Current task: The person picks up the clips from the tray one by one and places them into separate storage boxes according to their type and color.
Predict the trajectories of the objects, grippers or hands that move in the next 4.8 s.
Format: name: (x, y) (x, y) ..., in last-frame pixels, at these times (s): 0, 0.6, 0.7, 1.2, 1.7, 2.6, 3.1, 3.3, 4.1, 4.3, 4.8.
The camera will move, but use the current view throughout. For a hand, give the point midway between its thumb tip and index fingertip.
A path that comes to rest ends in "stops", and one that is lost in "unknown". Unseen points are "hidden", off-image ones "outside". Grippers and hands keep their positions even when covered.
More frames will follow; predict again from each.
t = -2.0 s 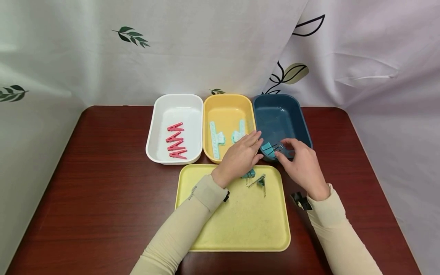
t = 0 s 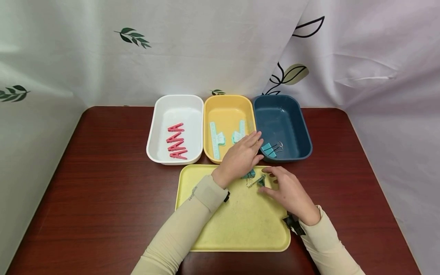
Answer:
teal binder clip: (261, 182) (263, 180) (264, 181) (267, 182) (269, 183) (273, 180) (276, 177) (277, 176) (282, 173) (283, 169) (282, 163)
right hand: (259, 181) (257, 185) (258, 185) (259, 187) (262, 184) (266, 181) (270, 178) (272, 176) (276, 170) (278, 167) (283, 159)

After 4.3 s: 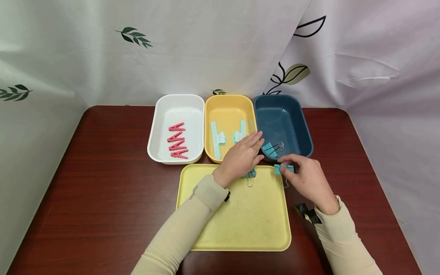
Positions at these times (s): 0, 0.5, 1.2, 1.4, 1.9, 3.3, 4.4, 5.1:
teal binder clip: (284, 169) (283, 162) (283, 149) (285, 145) (285, 137) (278, 126) (273, 134) (270, 137)
right hand: (279, 166) (283, 158) (286, 144) (287, 141) (288, 132) (281, 121) (274, 130) (273, 132)

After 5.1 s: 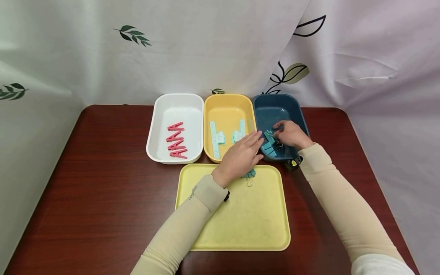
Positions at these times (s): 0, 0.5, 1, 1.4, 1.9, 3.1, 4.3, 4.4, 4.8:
right hand: (273, 131) (277, 127) (277, 131) (275, 140) (268, 159) (252, 178) stops

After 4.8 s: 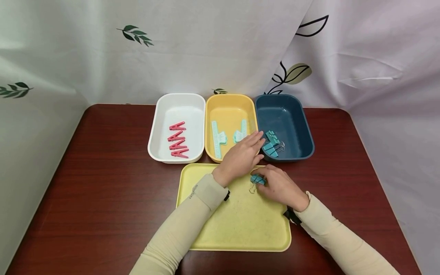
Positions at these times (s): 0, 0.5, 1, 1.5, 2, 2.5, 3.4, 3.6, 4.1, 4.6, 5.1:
teal binder clip: (258, 180) (261, 178) (263, 181) (265, 179) (268, 178) (273, 176) (279, 165) (281, 161) (288, 149) (293, 136) (292, 127)
right hand: (253, 180) (257, 178) (259, 183) (261, 182) (263, 181) (268, 179) (275, 168) (278, 164) (285, 150) (290, 137) (289, 127)

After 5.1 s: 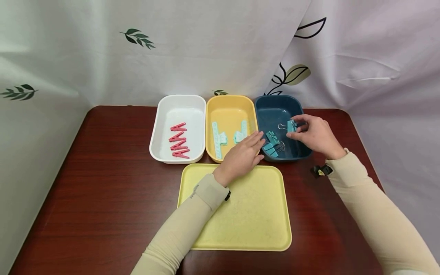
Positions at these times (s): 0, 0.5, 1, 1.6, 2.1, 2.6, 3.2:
teal binder clip: (291, 127) (288, 119) (286, 116) (282, 120) (278, 122) (276, 122) hidden
right hand: (289, 127) (286, 118) (284, 116) (281, 120) (276, 122) (274, 122) unknown

